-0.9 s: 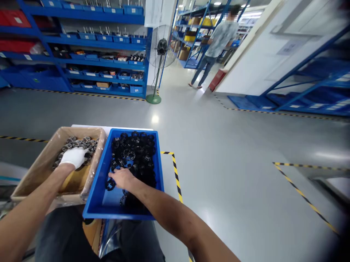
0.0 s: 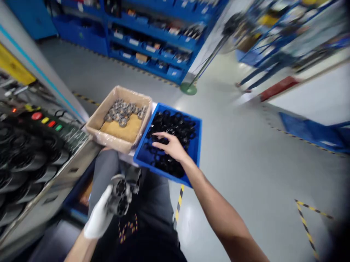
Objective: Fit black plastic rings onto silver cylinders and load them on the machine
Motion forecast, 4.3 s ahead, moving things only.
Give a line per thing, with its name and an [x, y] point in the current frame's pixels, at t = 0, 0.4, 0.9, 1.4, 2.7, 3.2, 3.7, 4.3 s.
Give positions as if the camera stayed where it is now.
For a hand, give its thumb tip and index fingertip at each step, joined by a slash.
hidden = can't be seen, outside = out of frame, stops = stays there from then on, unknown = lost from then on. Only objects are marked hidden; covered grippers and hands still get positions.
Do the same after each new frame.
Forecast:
silver slotted cylinder: hidden [116, 189] [112, 193] [100, 188] [107, 185] [104, 184] [101, 184] [117, 187]
silver slotted cylinder: hidden [114, 211] [108, 213] [107, 206] [108, 205] [108, 208] [108, 210] [121, 208]
handful of black plastic rings: [162, 141] [131, 190] [125, 194] [128, 192] [128, 200] [130, 193] [124, 206] [133, 192]
right hand: [152, 143]/[153, 135] [119, 204]/[120, 180] [114, 204]/[112, 185] [119, 201]/[118, 184] [121, 194]/[112, 196] [119, 197]/[118, 186] [111, 219]/[110, 197] [123, 195]/[125, 191]

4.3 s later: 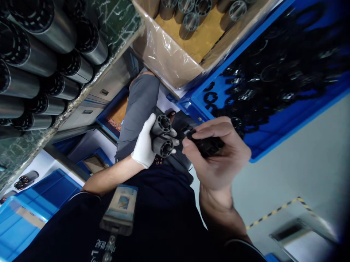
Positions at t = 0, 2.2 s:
handful of black plastic rings: [207, 143] [197, 135]
left hand: [155, 112]/[173, 122] [147, 105]/[165, 107]
right hand: [180, 140]/[192, 137] [187, 148]/[195, 136]

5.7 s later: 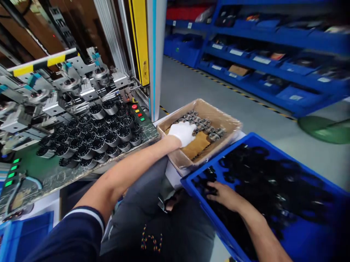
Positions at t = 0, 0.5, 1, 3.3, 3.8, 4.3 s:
silver slotted cylinder: hidden hidden [183, 162] hidden hidden [157, 180]
silver slotted cylinder: hidden hidden [176, 177] hidden hidden [166, 199]
handful of black plastic rings: [211, 191] [218, 187] [243, 190] [170, 222] [173, 220] [180, 216]
left hand: [199, 138]/[197, 135] [209, 133]/[203, 130] [178, 154]/[192, 162] unknown
right hand: [204, 193]/[205, 189] [210, 188]/[214, 188] [230, 184]/[231, 181] [157, 216]/[163, 198] [155, 213]/[160, 197] [159, 212]/[173, 193]

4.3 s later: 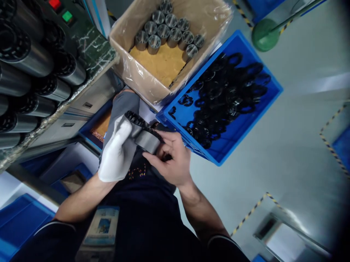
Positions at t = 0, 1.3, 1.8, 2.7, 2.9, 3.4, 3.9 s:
silver slotted cylinder: [129, 124] [144, 140] [145, 149] [138, 150] [136, 153] [122, 153] [129, 144]
silver slotted cylinder: [147, 140] [144, 165] [144, 170] [135, 169] [132, 171] [122, 174] [130, 163]
handful of black plastic rings: [164, 151] [163, 145] [155, 151] [145, 154] [143, 158] [132, 155] [134, 143]
left hand: [129, 117]/[137, 117] [133, 132]/[149, 133] [142, 147]/[153, 137] [135, 147]/[147, 139] [136, 151]/[149, 140] [131, 164]/[137, 143] [123, 135]/[134, 134]
right hand: [141, 155]/[153, 132] [151, 160]/[167, 142] [147, 164]/[161, 141] [135, 166]/[150, 148] [133, 170]/[147, 152] [165, 143]/[168, 134] [174, 115]/[172, 106]

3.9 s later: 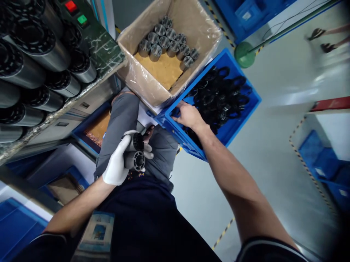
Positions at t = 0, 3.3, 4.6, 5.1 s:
silver slotted cylinder: [134, 142] outside outside outside
silver slotted cylinder: [135, 161] hidden outside outside
left hand: [131, 132]/[138, 134] outside outside unknown

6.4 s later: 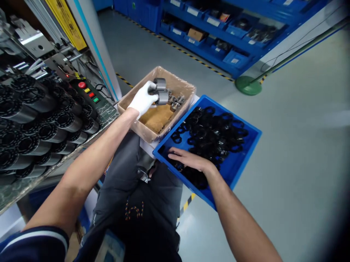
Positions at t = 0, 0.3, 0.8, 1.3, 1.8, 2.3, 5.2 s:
silver slotted cylinder: [160, 84] [139, 152] [112, 175] [110, 188] [116, 178] [117, 181] [122, 171]
silver slotted cylinder: [161, 98] [134, 170] [108, 193] [110, 195] [113, 198] [112, 200] [124, 191]
handful of black plastic rings: [172, 154] [170, 155] [171, 164] [136, 189] [141, 194] [132, 191] [135, 191]
left hand: [157, 99]/[158, 91] [130, 151]/[143, 154] [109, 178]/[120, 168] [124, 208]/[119, 178] [106, 176]/[122, 168] [114, 183]/[127, 170] [102, 158]/[131, 162]
right hand: [167, 158]/[164, 157] [163, 159]/[162, 153] [162, 171]/[169, 155] [131, 195]/[128, 177] [129, 202]/[129, 193] [123, 197]/[121, 173] [121, 191]/[125, 177]

